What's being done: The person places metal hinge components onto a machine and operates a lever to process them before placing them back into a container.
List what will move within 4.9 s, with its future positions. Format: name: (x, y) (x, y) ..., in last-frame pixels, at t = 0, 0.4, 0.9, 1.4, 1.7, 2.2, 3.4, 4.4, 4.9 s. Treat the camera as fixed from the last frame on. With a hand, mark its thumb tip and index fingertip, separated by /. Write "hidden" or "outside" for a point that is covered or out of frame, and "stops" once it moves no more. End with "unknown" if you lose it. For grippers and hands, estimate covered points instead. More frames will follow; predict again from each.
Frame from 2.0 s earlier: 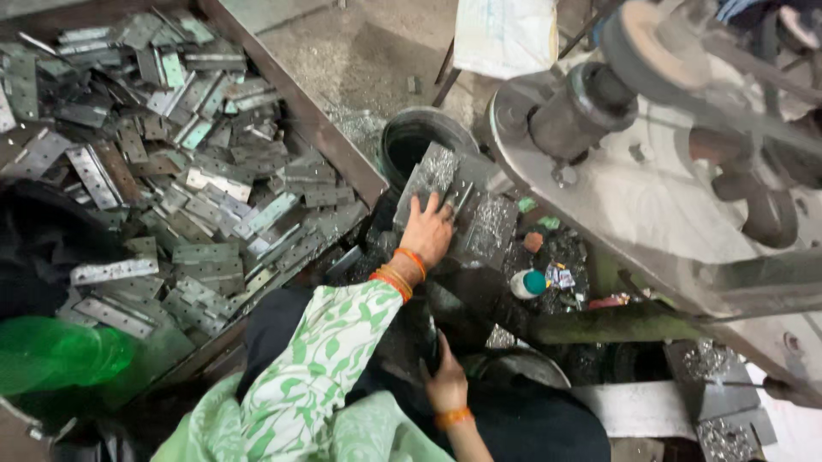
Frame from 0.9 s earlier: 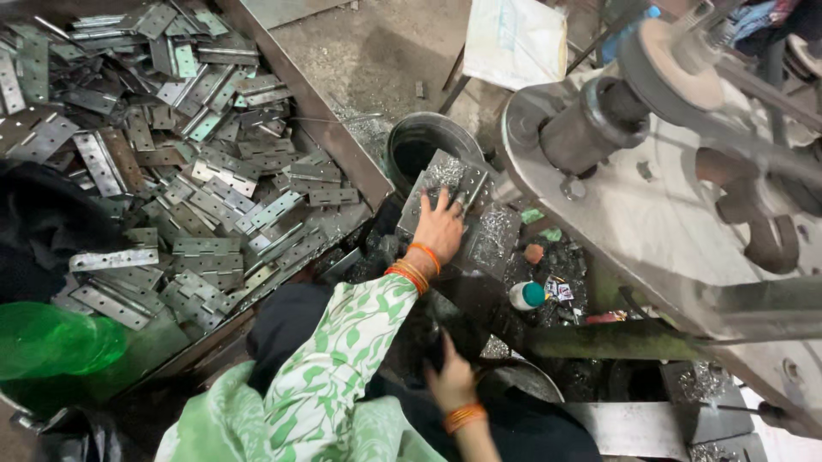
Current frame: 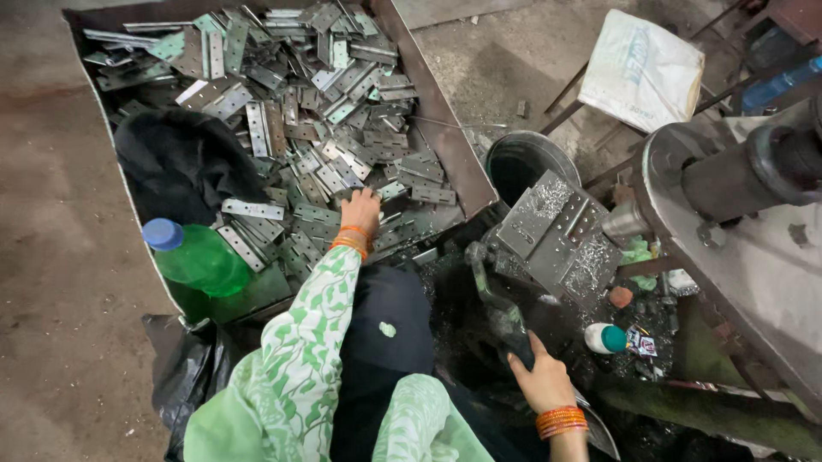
metal lever with black grip: (502, 314) (505, 310) (506, 312) (522, 318) (514, 318) (512, 318) (510, 337) (497, 341) (518, 329)
steel hinge: (578, 221) (578, 221) (578, 221) (578, 221) (578, 221) (578, 221) (588, 215) (595, 193) hidden
steel hinge: (363, 196) (369, 186) (465, 200) (558, 248) (559, 253) (555, 245) (555, 249) (561, 230) (573, 213)
left hand: (376, 208)/(377, 200) (385, 214)/(374, 184) (448, 207)/(476, 180) (535, 291)/(549, 271) (534, 285)/(544, 263) (538, 283)/(538, 260) (546, 269)/(552, 250) (543, 253)/(540, 247) (548, 243)/(547, 237)
right hand: (509, 354)/(532, 329) (511, 353)/(533, 328) (508, 353)/(529, 328) (509, 352)/(530, 330) (509, 351)/(530, 328) (508, 353)/(531, 327) (496, 371)/(524, 343) (484, 372)/(513, 346) (507, 361)/(529, 338)

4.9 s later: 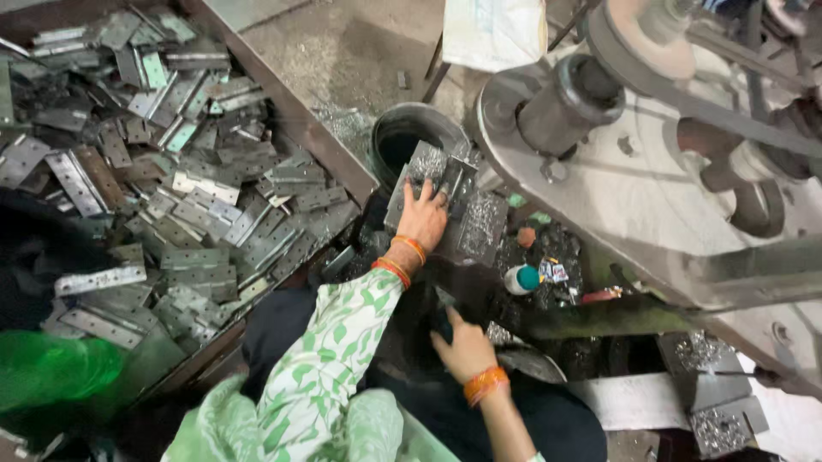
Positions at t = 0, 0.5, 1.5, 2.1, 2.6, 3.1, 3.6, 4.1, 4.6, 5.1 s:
metal lever with black grip: (441, 304) (437, 305) (448, 287) (460, 278) (460, 278) (460, 278) (460, 278) (424, 323) (421, 320) (421, 332)
steel hinge: (456, 181) (456, 189) (460, 221) (470, 233) (480, 231) (463, 220) (449, 211) (448, 208) (446, 197) (450, 193)
left hand: (443, 216)/(442, 210) (441, 221)/(441, 207) (443, 265)/(440, 247) (446, 240)/(441, 228) (433, 224)/(433, 193) (434, 224)/(434, 203) (435, 243)/(434, 231) (435, 238)/(435, 224) (433, 225)/(434, 215) (440, 217)/(440, 205)
right hand: (436, 339)/(451, 310) (430, 344)/(449, 311) (444, 331)/(461, 304) (476, 293)/(492, 272) (500, 237)/(505, 221) (474, 248)/(466, 233) (460, 267)/(462, 241) (425, 377)/(442, 332) (421, 382)/(434, 332) (426, 383)/(428, 337)

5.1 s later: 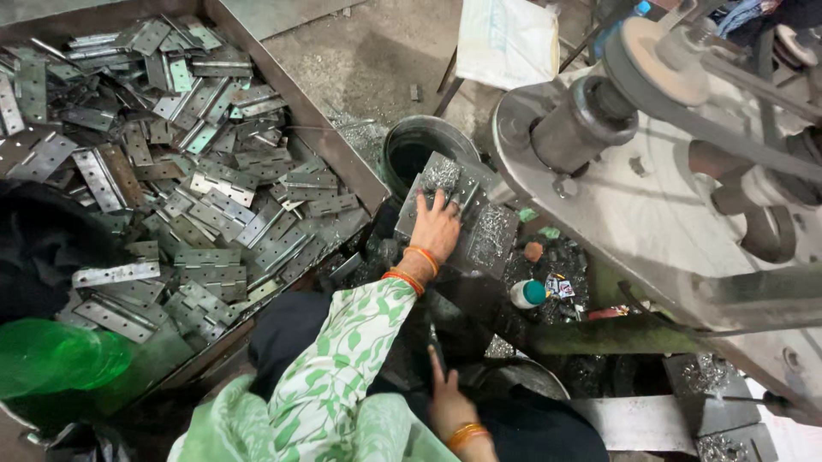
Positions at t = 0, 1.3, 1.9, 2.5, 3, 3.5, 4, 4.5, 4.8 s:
metal lever with black grip: (432, 336) (432, 298) (434, 297) (445, 307) (450, 304) (448, 301) (439, 324) (449, 317) (438, 328)
steel hinge: (466, 199) (475, 186) (475, 186) (475, 186) (475, 186) (475, 186) (475, 186) (475, 186) (480, 176)
steel hinge: hidden hidden (301, 215) (455, 219) (463, 227) (459, 224) (464, 219) stops
left hand: (456, 222)/(455, 210) (339, 228)/(343, 212) (303, 220)/(298, 208) (451, 267)/(449, 249) (458, 269)/(467, 246) (457, 265)/(457, 250) (459, 257)/(461, 246) (460, 252)/(469, 238) (462, 249)/(474, 232)
right hand: (435, 387)/(438, 341) (453, 348)/(461, 313) (453, 348)/(461, 314) (452, 349)/(458, 314) (451, 346)/(459, 312) (457, 340)/(464, 305) (439, 382)/(452, 339) (449, 370)/(459, 330) (443, 393)/(448, 344)

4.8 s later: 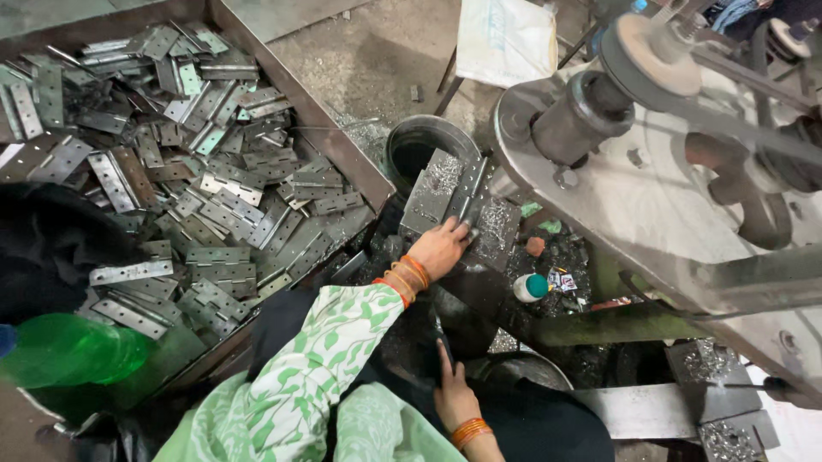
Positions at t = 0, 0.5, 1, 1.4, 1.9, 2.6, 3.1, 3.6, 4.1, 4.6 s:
metal lever with black grip: (435, 327) (435, 332) (442, 317) (440, 315) (433, 334) (454, 301) (449, 305) (449, 305) (449, 301) (438, 316)
steel hinge: (462, 214) (465, 206) (467, 193) (468, 191) (471, 192) (458, 227) (470, 238) (458, 229) (457, 216) (459, 211)
left hand: (459, 249)/(471, 232) (451, 235)/(449, 226) (452, 224)/(452, 213) (452, 227)/(453, 214) (455, 222)/(454, 215) (436, 263)/(439, 246) (450, 239)/(447, 230) (430, 232)/(441, 204) (447, 244)/(444, 232) (448, 239)/(445, 231)
right hand: (440, 391)/(446, 343) (438, 391)/(439, 342) (443, 376)/(453, 333) (442, 375)/(448, 327) (440, 391)/(434, 345) (449, 350)/(454, 313) (484, 284)/(504, 257) (458, 273)/(457, 249) (436, 333)/(459, 301) (430, 358)/(451, 316)

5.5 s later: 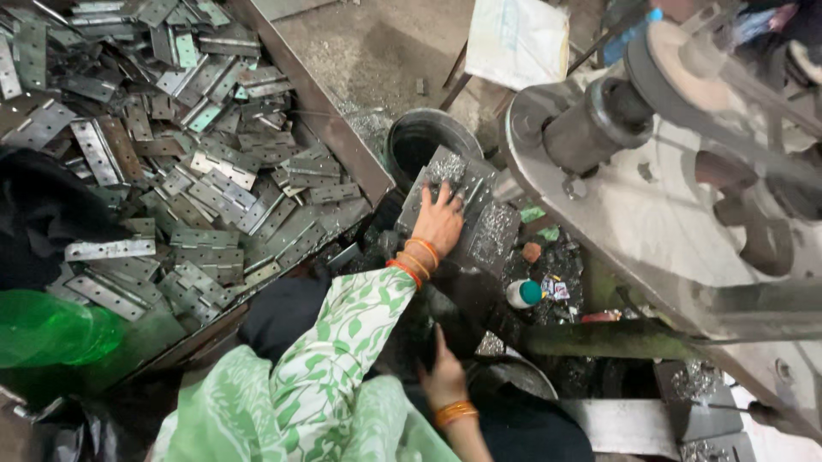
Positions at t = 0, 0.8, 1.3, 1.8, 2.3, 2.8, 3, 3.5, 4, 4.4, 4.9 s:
metal lever with black grip: (429, 325) (427, 323) (426, 291) (425, 288) (424, 286) (426, 289) (428, 290) (440, 294) (441, 299) (432, 314) (438, 306)
steel hinge: (471, 195) (475, 184) (475, 187) (475, 187) (475, 187) (475, 187) (475, 187) (475, 187) (475, 181) (475, 175) (476, 168)
steel hinge: hidden hidden hidden (307, 219) (304, 212) (307, 210) (368, 204) (453, 230) (455, 217) (458, 212) (460, 205)
left hand: (458, 220)/(456, 210) (461, 219)/(456, 209) (354, 207)/(357, 190) (297, 224)/(299, 218) (301, 232)/(301, 215) (296, 212)/(291, 186) (352, 200)/(355, 168) (445, 255)/(439, 233) (444, 230)/(444, 220) stops
right hand: (415, 362)/(440, 322) (418, 352)/(439, 323) (438, 327)/(455, 299) (439, 324)/(455, 294) (436, 325)/(453, 294) (435, 329)/(451, 298) (433, 329)/(451, 301) (433, 328)/(451, 301) (432, 330)/(449, 300) (422, 354)/(446, 316) (432, 341)/(450, 313)

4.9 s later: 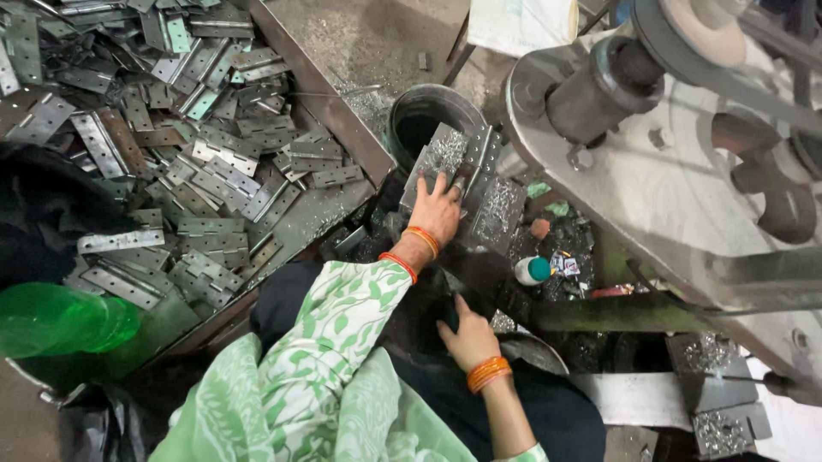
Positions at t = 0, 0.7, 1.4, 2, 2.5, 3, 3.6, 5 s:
metal lever with black grip: (448, 293) (444, 295) (432, 314) (431, 312) (449, 292) (446, 287) (448, 298) (429, 310)
steel hinge: (467, 189) (472, 183) (474, 175) (476, 167) (469, 192) (461, 217) (497, 215) (465, 190)
left hand: (455, 216)/(455, 202) (456, 216)/(453, 207) (460, 205)/(458, 196) (461, 202)/(460, 191) (448, 229)/(448, 220) (443, 249)/(445, 237) (448, 211)/(455, 189) (451, 219)/(450, 211)
right hand: (443, 328)/(460, 300) (431, 335)/(452, 302) (424, 342)/(444, 314) (423, 342)/(445, 311) (442, 325)/(463, 298) (442, 319)/(463, 292) (514, 250)/(524, 233) (418, 342)/(443, 310)

